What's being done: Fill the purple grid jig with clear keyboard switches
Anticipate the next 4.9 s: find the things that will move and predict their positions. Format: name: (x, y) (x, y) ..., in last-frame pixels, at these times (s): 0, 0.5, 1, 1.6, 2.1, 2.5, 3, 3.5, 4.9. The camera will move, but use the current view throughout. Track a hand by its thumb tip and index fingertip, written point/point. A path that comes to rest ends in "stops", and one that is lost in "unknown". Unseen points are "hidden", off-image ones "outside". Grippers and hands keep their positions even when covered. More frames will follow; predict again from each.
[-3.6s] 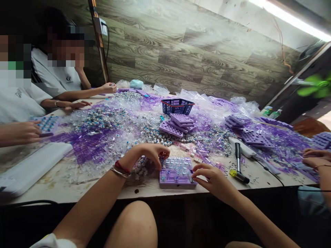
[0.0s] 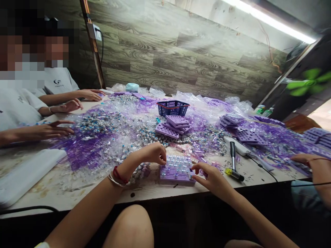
left hand: (165, 163)/(165, 165) (165, 164)/(165, 164) (168, 164)/(166, 162) (191, 179)/(195, 179) (192, 175)/(196, 179) (190, 175)/(195, 178) (190, 176)/(195, 174) (191, 178)/(192, 171) (195, 177)/(194, 182)
right hand: (193, 175)/(192, 172) (205, 166)/(201, 162) (202, 169)/(197, 158) (212, 168)/(206, 167) (211, 180)/(206, 172) (212, 167)/(210, 166) (210, 171)/(205, 160) (199, 175)/(197, 172) (196, 175)/(194, 180)

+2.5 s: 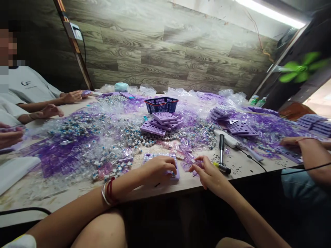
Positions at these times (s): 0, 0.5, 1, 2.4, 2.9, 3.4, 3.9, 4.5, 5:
left hand: (171, 173)/(176, 176) (171, 175)/(176, 172) (172, 177)/(173, 170) (175, 175)/(174, 180) (173, 174)/(174, 181) (173, 176)/(167, 181) (172, 175)/(167, 179) stops
right hand: (193, 164)/(193, 162) (191, 168)/(188, 157) (177, 173)/(176, 170) (176, 174)/(175, 178) (178, 174)/(175, 180) (179, 179)/(174, 179) (207, 162)/(200, 159) (196, 144)/(190, 137) (193, 145)/(191, 148)

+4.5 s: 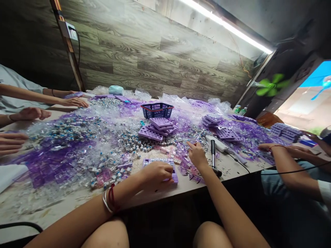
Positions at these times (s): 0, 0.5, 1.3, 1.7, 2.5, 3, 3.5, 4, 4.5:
small translucent purple keycap: hidden (188, 150) (174, 164) (173, 167) (173, 169) stops
right hand: (192, 149)/(186, 143) (189, 150)/(187, 153) (175, 168)/(173, 168) (175, 171)/(173, 173) (175, 170)/(171, 170) (175, 170)/(171, 168) (175, 167)/(169, 166) stops

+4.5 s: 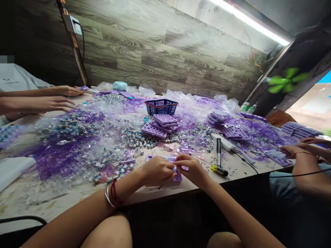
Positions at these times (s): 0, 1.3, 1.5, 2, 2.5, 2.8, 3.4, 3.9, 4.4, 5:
small translucent purple keycap: (175, 167) (178, 158) (177, 158) (177, 157) (177, 158) (176, 158) (176, 162) (177, 166) stops
left hand: (174, 173)/(167, 176) (176, 164)/(176, 158) (175, 162)/(176, 156) (176, 163)/(177, 154) (176, 162)/(178, 158) (175, 160)/(176, 159) (175, 160)/(175, 161) (175, 166)/(179, 165) (174, 168)/(180, 168) (175, 169)/(177, 172)
right hand: (178, 165)/(172, 166) (180, 159)/(181, 155) (180, 159)/(179, 154) (178, 163)/(176, 152) (181, 161)/(177, 158) (180, 162)/(176, 161) (179, 166)/(178, 163) (180, 170)/(181, 168) (180, 170)/(180, 170) (180, 170)/(178, 172)

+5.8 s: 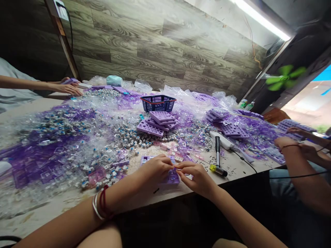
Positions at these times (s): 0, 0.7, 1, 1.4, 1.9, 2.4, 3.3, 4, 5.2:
purple grid jig with clear switches: (160, 170) (160, 169) (160, 169) (160, 169) (161, 170) (160, 169) (157, 164) (159, 166) (164, 175)
left hand: (171, 170)/(174, 173) (170, 172)/(171, 178) (172, 175)/(171, 174) (170, 182)/(172, 173) (175, 181)/(175, 172) (175, 182)/(174, 171) (169, 172)/(172, 167) (172, 176)/(177, 170) (142, 137)/(148, 133)
right hand: (179, 172)/(175, 177) (177, 171)/(176, 179) (178, 172)/(176, 178) (177, 169)/(177, 171) (172, 163)/(172, 171) (171, 161)/(170, 168) (192, 150)/(190, 148) (195, 152)/(191, 147) (191, 147)/(189, 145)

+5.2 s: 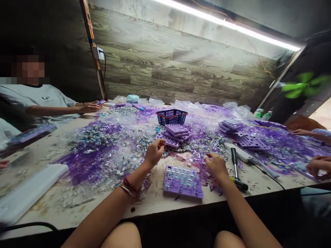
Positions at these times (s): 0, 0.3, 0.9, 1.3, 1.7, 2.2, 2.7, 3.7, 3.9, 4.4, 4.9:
left hand: (163, 146)/(167, 143) (170, 167)/(172, 167) (170, 178)/(173, 176) (170, 178)/(172, 176) (170, 176)/(172, 176) (170, 175)/(171, 176) (170, 177)/(172, 174) (169, 175)/(171, 177) stops

